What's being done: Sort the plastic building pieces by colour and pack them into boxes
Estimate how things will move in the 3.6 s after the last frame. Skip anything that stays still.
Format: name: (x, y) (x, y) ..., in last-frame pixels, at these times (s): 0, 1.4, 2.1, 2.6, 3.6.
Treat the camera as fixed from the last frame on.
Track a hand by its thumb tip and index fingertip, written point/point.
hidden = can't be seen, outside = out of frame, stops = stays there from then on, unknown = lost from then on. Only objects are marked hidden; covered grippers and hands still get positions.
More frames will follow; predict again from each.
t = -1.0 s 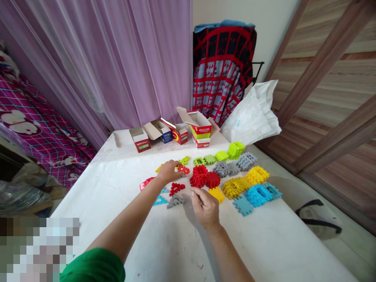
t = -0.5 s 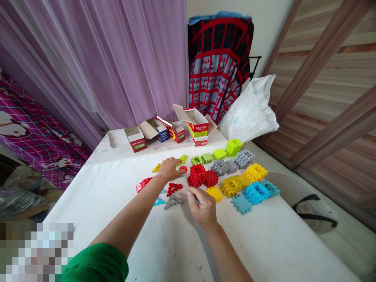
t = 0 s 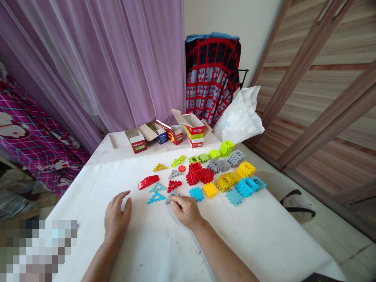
left hand: (128, 198)/(129, 192) (128, 205)/(133, 203) (127, 194)/(131, 193) stops
right hand: (173, 201)/(168, 201) (168, 208)/(171, 216) (202, 156)/(203, 161) (197, 130)/(195, 123) unknown

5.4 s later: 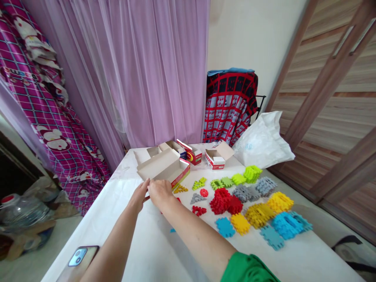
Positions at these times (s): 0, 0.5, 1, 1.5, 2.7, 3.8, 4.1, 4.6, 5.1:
long red and green cardboard box: (167, 172) (175, 179) stops
stack of lime green square frame pieces: (217, 184) (217, 184) (217, 184) (217, 184) (216, 185) (188, 169) (212, 171) (215, 184) (215, 183)
left hand: (149, 177)/(152, 183) (150, 175)/(153, 179) (161, 194)/(163, 190) (157, 198)/(157, 189) (149, 198)/(142, 190) stops
right hand: (150, 186)/(151, 188) (189, 197)/(184, 198) (192, 209)/(187, 209) (210, 217)/(204, 215) (220, 191)/(210, 181) (193, 176)/(186, 165) (215, 177)/(207, 167) (221, 190)/(211, 180) (188, 198)/(187, 195)

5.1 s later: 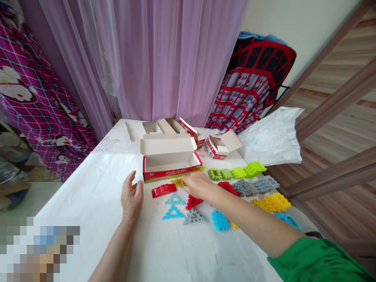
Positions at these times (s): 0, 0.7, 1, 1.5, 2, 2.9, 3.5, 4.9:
yellow triangle pieces: (179, 183) (177, 183) (179, 182) (158, 166) (154, 170) (162, 170) (160, 173) (160, 173)
left hand: (140, 181)/(135, 171) (140, 180)/(135, 171) (140, 181)/(135, 171) (139, 181)/(134, 172) (140, 182)/(137, 172) (144, 184)/(140, 171) (141, 180)/(141, 173) (146, 182)/(144, 173)
right hand: (185, 186)/(184, 182) (179, 187)/(180, 181) (181, 185)/(180, 178) (161, 169)/(159, 164) (158, 173)/(156, 169) (171, 168)/(170, 166) (171, 178)/(173, 181) (213, 160)/(209, 161)

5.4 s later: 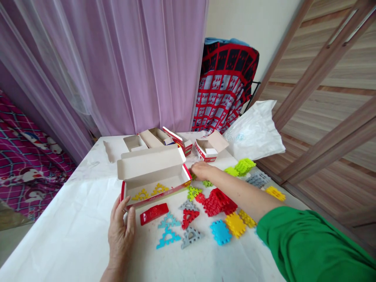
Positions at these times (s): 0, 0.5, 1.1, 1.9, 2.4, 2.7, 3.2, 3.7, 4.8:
lime green triangle piece: (193, 191) (193, 191) (190, 187) (169, 189) stops
lime green triangle piece: hidden hidden (188, 194) (188, 194) (188, 194) (188, 194) (190, 192) (192, 184) (165, 187)
left hand: (132, 209)/(129, 198) (132, 208)/(129, 198) (126, 209)/(124, 201) (126, 212)/(125, 206) stops

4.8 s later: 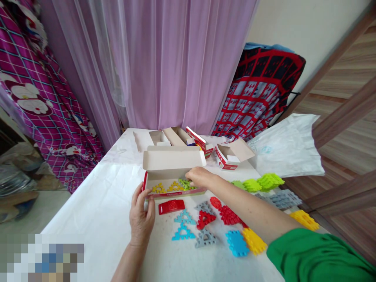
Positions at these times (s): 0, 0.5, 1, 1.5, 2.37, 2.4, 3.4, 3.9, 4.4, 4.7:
lime green triangle piece: (184, 183) (182, 182) (182, 182) (182, 184) (193, 169) (198, 166) (213, 194) stops
stack of lime green square frame pieces: (228, 187) (228, 187) (228, 187) (228, 187) (228, 187) (228, 187) (228, 187) (227, 185) (229, 168) (177, 176)
right hand: (192, 185)/(190, 182) (188, 186)/(186, 182) (189, 183)/(185, 181) (194, 178)/(189, 182) (202, 174)/(197, 174) (206, 172)/(201, 172) (237, 188)/(226, 175) (229, 196)/(220, 180) (226, 180)/(221, 166) (179, 189)/(177, 177)

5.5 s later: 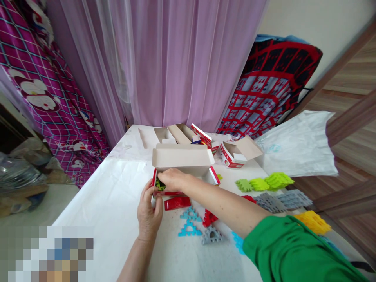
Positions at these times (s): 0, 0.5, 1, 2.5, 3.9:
stack of lime green square frame pieces: (160, 183) (162, 183) (172, 184) stops
stack of lime green square pieces: (244, 185) (244, 185) (244, 185) (244, 185) (202, 175)
right hand: (159, 193)/(160, 182) (162, 192)/(163, 181) (183, 191)/(179, 180) unknown

